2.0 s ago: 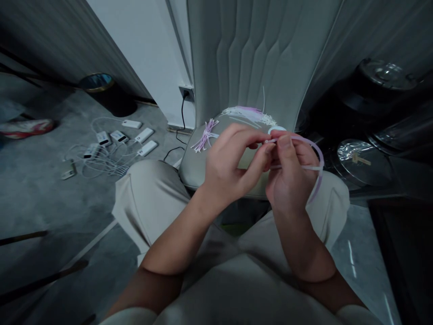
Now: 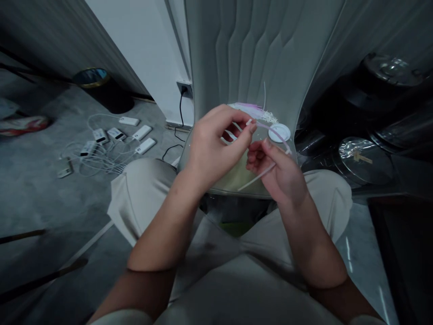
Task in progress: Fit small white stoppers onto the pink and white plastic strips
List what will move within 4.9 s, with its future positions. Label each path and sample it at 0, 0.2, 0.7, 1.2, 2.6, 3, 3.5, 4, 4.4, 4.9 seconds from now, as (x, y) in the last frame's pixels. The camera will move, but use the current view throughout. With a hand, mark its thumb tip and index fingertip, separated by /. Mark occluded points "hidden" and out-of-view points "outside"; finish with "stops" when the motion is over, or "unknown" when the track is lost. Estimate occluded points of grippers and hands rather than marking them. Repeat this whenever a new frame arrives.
pink strip joined to a white strip: (287, 151) (275, 147) (252, 159) (251, 160) (260, 172) stops
left hand: (261, 127)/(253, 129) (256, 129)/(251, 130) (244, 149)/(247, 151) (241, 148)/(243, 149) (246, 146)/(239, 156) (243, 150)/(241, 152) (244, 150)/(243, 152) (243, 150)/(240, 157) (243, 153)/(240, 159) (243, 155)/(241, 159)
right hand: (264, 134)/(250, 146) (258, 139)/(243, 151) (258, 169)/(255, 173) (242, 152)/(242, 157) (246, 153)/(244, 157) (247, 151)/(243, 155) (247, 152)/(245, 158) (246, 154)/(246, 161) (246, 155)/(250, 161) (246, 155)/(251, 162)

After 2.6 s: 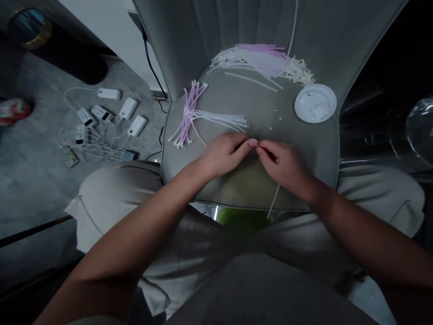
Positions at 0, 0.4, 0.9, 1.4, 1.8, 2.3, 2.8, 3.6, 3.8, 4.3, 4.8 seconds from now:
pink strip joined to a white strip: (279, 184) (279, 184) (278, 185) (278, 184) (279, 182) (282, 180) (283, 176) stops
left hand: (257, 142)/(245, 154) (253, 145)/(249, 144) (253, 144)/(253, 144) (252, 145)/(248, 154) (252, 149)/(248, 155) (253, 152)/(249, 155) (253, 150)/(249, 154) (254, 147)/(248, 150) stops
right hand: (257, 150)/(253, 155) (258, 147)/(252, 150) (258, 147)/(255, 155) (256, 149)/(257, 159) (257, 151)/(263, 161) (257, 152)/(265, 162) (256, 151)/(257, 159) (258, 146)/(257, 154) (257, 146)/(258, 156) stops

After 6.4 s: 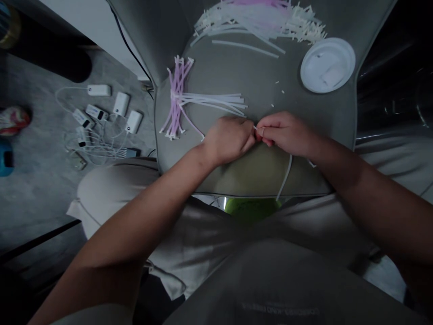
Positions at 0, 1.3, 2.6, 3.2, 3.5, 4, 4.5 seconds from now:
pink strip joined to a white strip: (291, 156) (290, 160) (286, 151) (295, 130) stops
left hand: (253, 134)/(246, 135) (252, 132)/(244, 133) (241, 113)/(242, 105) (261, 132)/(286, 133) (279, 162)/(287, 152) (272, 181)/(294, 179) (266, 148)/(268, 137)
right hand: (259, 132)/(261, 142) (258, 131)/(263, 142) (267, 117)/(263, 120) (250, 154)/(232, 114) (294, 134)/(277, 84) (382, 59)/(352, 40) outside/(405, 57)

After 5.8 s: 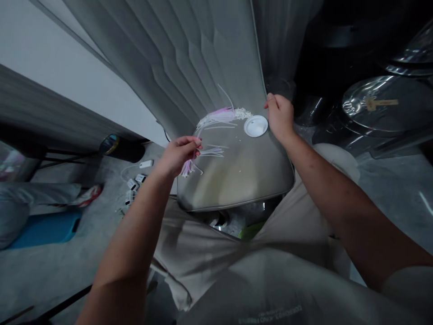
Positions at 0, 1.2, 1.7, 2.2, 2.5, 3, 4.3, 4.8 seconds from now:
pink strip joined to a white strip: (198, 147) (187, 155) hidden hidden hidden hidden hidden hidden
left hand: (202, 143)/(201, 143) (186, 148)/(187, 150) (182, 145)/(183, 149) (174, 140)/(179, 143) stops
right hand: (266, 95)/(260, 111) (241, 170)/(243, 165) (243, 170)/(245, 171) (245, 162)/(246, 163) (241, 137)/(242, 137) (242, 133)/(240, 134) (240, 140)/(235, 140) (244, 122)/(242, 121)

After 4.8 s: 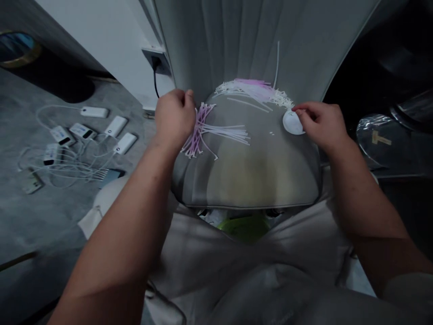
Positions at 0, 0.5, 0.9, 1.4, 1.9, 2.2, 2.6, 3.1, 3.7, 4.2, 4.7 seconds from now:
small white stopper: hidden hidden hidden hidden hidden hidden hidden hidden (208, 84) (182, 71) (181, 70)
right hand: (300, 113)/(292, 111) (310, 108)/(303, 109) (326, 97)/(320, 110) (288, 110)/(284, 119) (212, 93)/(215, 85) unknown

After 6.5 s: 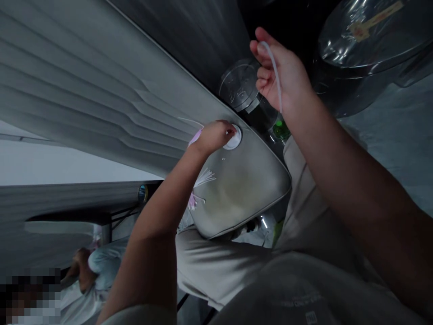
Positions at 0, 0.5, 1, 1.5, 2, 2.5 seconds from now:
white plastic strip: (277, 74) (285, 62) (279, 33) (282, 34) (269, 43) (237, 74)
small white stopper: (235, 133) (236, 134) (235, 134) (234, 131) (231, 131) (189, 178)
left hand: (232, 134)/(235, 134) (233, 135)/(237, 136) (232, 136)/(237, 136) (230, 134)/(234, 133) (228, 133)/(232, 133) (187, 179)/(189, 176)
right hand: (259, 46)/(256, 33) (260, 38)/(255, 34) (268, 35)/(258, 39) (267, 36)/(259, 39) (265, 38)/(256, 44) (232, 83)/(225, 82)

